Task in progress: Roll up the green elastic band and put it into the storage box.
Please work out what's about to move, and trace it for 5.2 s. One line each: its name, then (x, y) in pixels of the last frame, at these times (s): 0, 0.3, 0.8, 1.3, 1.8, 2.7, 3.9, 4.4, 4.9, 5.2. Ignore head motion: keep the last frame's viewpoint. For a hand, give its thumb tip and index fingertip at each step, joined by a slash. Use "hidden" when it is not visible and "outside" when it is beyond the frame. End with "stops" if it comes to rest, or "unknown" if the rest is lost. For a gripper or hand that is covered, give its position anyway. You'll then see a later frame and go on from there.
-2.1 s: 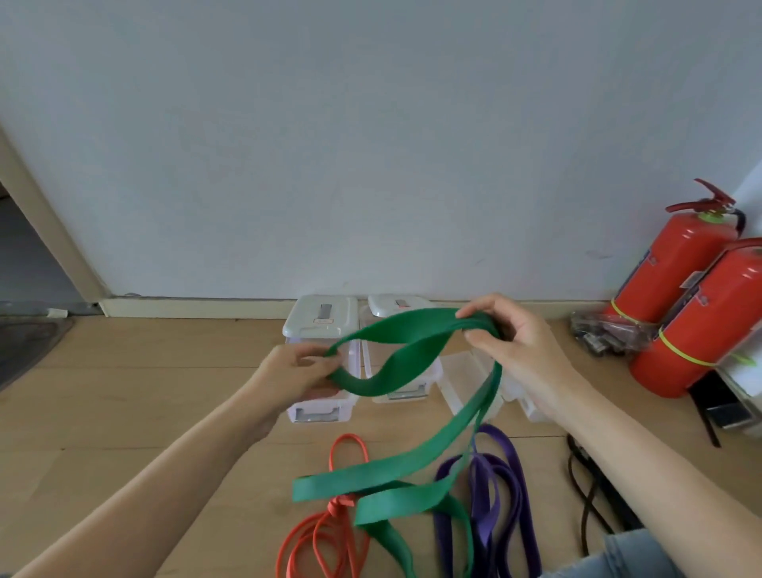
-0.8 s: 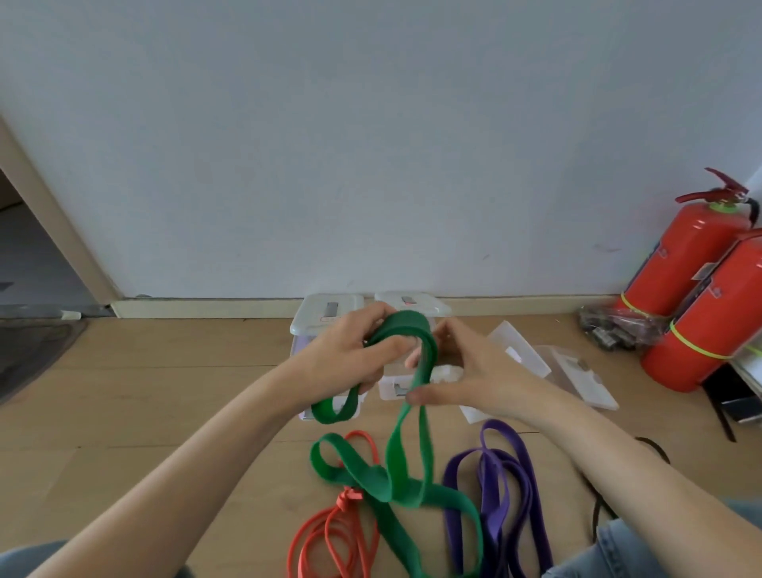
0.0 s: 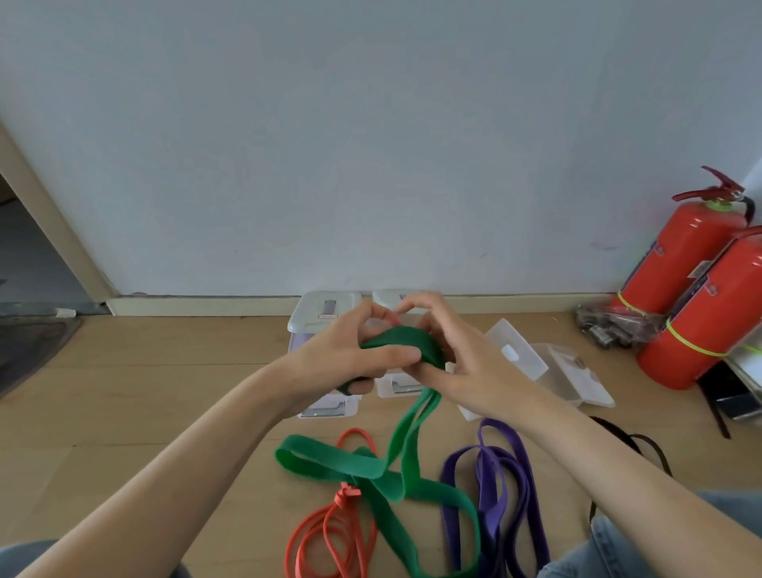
green elastic band: (417, 399) (450, 422) (468, 436) (450, 447) (442, 456) (442, 471) (412, 424) (400, 391) (412, 403) (409, 389)
left hand: (421, 354)/(407, 328) (387, 312)/(395, 343) (405, 357)/(410, 343) (411, 367)/(422, 368) (381, 346)/(398, 354) (403, 409)/(410, 395) (400, 373)/(401, 357) (385, 326)/(398, 313) (403, 391)/(409, 358) (389, 337)/(397, 319)
right hand: (395, 361)/(391, 319) (398, 349)/(392, 334) (405, 333)/(402, 319) (419, 344)/(401, 335) (389, 372)/(394, 345) (393, 400)/(375, 379) (390, 387)/(393, 350) (408, 342)/(416, 319) (390, 377)/(382, 343) (393, 336)/(406, 313)

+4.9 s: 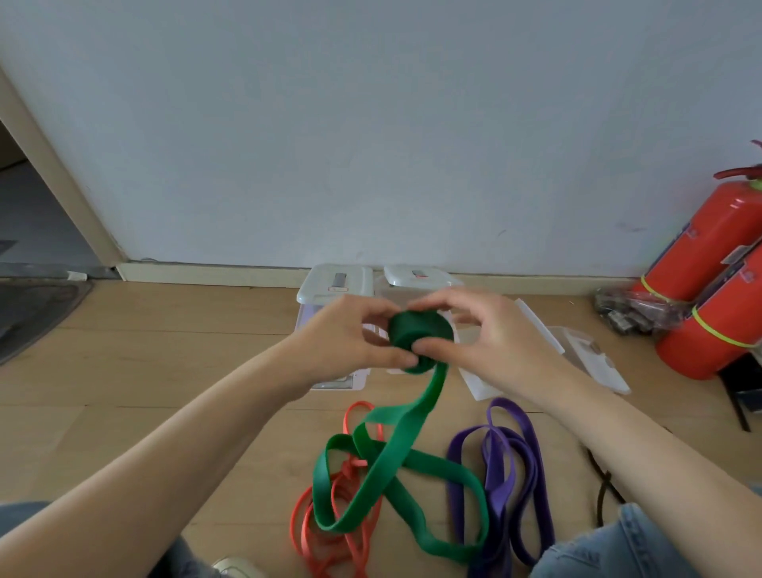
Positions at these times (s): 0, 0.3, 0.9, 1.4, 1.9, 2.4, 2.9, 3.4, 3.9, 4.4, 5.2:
green elastic band: (429, 375) (426, 361) (390, 294) (419, 286) (406, 292) (417, 322) (418, 339) (407, 270) (421, 311) (415, 330) (407, 317)
left hand: (419, 362)/(427, 328) (408, 303)/(416, 287) (356, 229)/(373, 221) (419, 294)/(421, 277) (400, 274)/(400, 266) (409, 310)/(408, 288) (410, 346)/(419, 314) (381, 255)/(398, 246) (412, 311)/(410, 290) (405, 332)/(413, 292) (404, 305)/(411, 278)
right hand: (407, 347)/(398, 311) (412, 303)/(427, 278) (389, 321)/(413, 265) (415, 305)/(446, 294) (416, 308)/(430, 268) (417, 317)/(413, 268) (413, 352)/(423, 309) (423, 306)/(438, 287) (432, 285)/(420, 256) (426, 326)/(417, 288) (433, 303)/(425, 259)

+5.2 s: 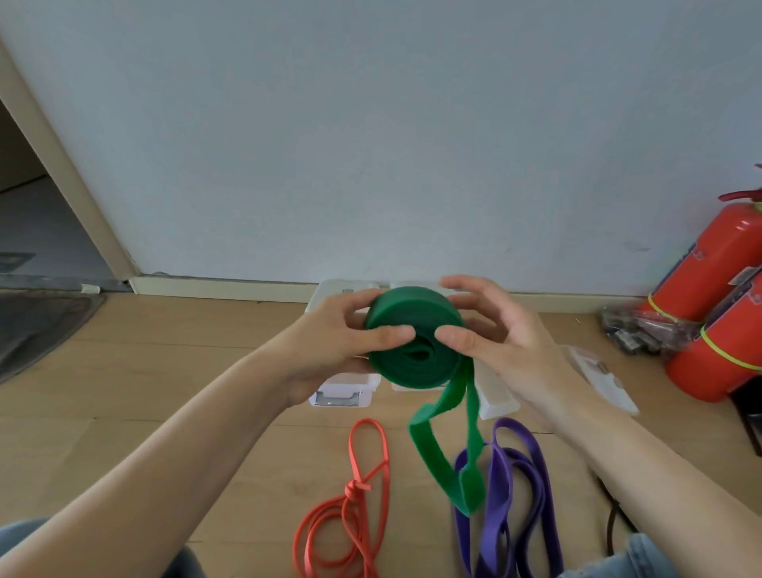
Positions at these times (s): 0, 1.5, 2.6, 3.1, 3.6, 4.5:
green elastic band: (417, 342) (406, 324) (391, 325) (435, 356) (406, 329) (443, 366)
left hand: (414, 331)/(421, 303) (405, 281)/(411, 281) (389, 275)/(390, 286) (425, 324)/(426, 322) (392, 295)/(400, 299) (440, 327)/(447, 310)
right hand: (443, 330)/(435, 286) (437, 325)/(456, 300) (429, 337)/(429, 307) (464, 322)/(431, 291) (428, 330)/(426, 281) (448, 324)/(451, 299)

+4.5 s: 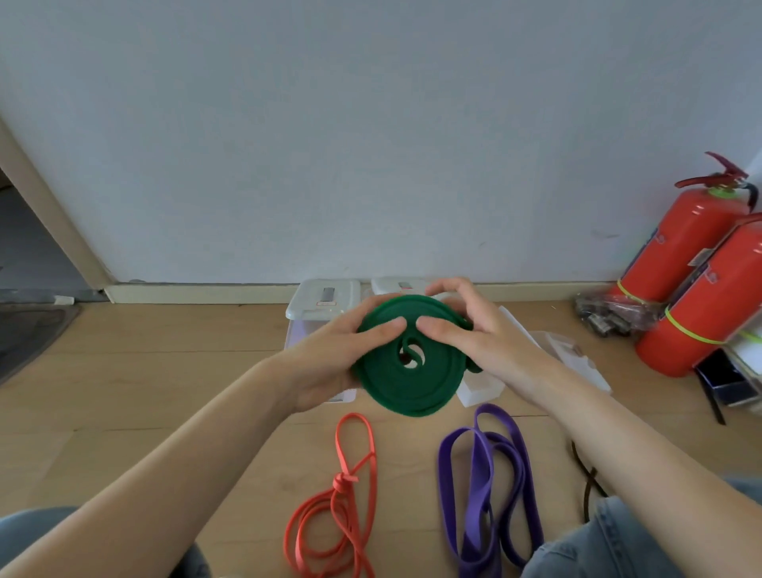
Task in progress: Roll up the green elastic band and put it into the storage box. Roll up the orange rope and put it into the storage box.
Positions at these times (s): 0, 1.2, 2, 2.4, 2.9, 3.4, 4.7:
green elastic band: (412, 355) (599, 375) (554, 370) (552, 375) (550, 375) (556, 382) (556, 382)
knotted orange rope: (339, 498) (339, 498) (339, 498) (339, 498) (339, 498) (339, 498) (377, 412)
left hand: (407, 318)/(416, 302) (543, 405)/(547, 389) (538, 403)/(552, 390) (530, 400)/(549, 384) (530, 402)/(553, 381) (488, 437)/(474, 416) (422, 382)/(401, 342)
right hand: (415, 314)/(418, 291) (581, 387)/(597, 378) (543, 378)/(564, 372) (547, 393)/(564, 371) (551, 394)/(563, 372) (508, 438)/(520, 435) (401, 368)/(388, 352)

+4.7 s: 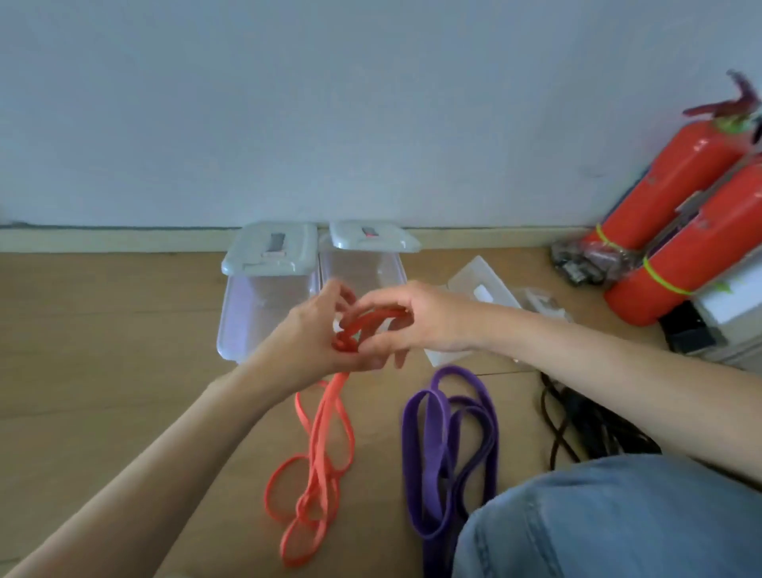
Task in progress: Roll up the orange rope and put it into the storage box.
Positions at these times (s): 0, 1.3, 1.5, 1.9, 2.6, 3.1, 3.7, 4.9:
knotted orange rope: (324, 423) (368, 352) (226, 337) (311, 367) (320, 275) (258, 153) (312, 310) (218, 163)
left hand: (388, 365)/(360, 312) (382, 311)/(389, 341) (280, 51)/(342, 164) (354, 325)/(355, 334) (347, 281)/(340, 292) (217, 110)/(232, 147) (288, 324)/(298, 334) unknown
right hand: (359, 349)/(342, 326) (442, 214)/(434, 163) (442, 191)/(430, 127) (372, 284)/(370, 256) (448, 173)/(456, 139) (440, 306)/(432, 277) (403, 181)/(382, 168) (394, 374)/(389, 376)

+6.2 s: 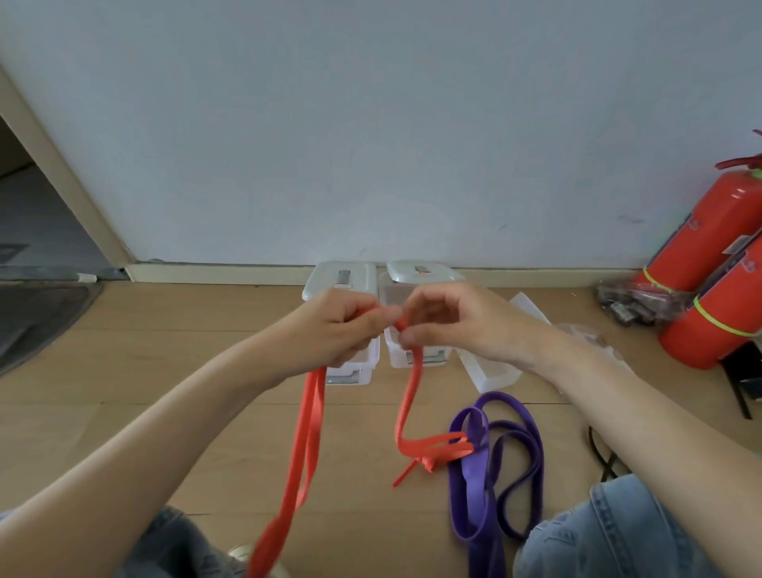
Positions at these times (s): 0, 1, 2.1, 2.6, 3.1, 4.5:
knotted orange rope: (317, 381) (447, 392) (490, 363) (487, 349) (488, 325) (475, 381)
left hand: (401, 308)/(370, 337) (410, 338)/(390, 363) (368, 331)/(375, 331) (343, 346)/(343, 336) (381, 323)/(379, 344) (405, 324)/(412, 328)
right hand: (395, 340)/(389, 322) (433, 382)/(426, 369) (459, 278)/(458, 280) (460, 268)/(458, 269) (486, 233)/(484, 227) (400, 300)/(405, 294)

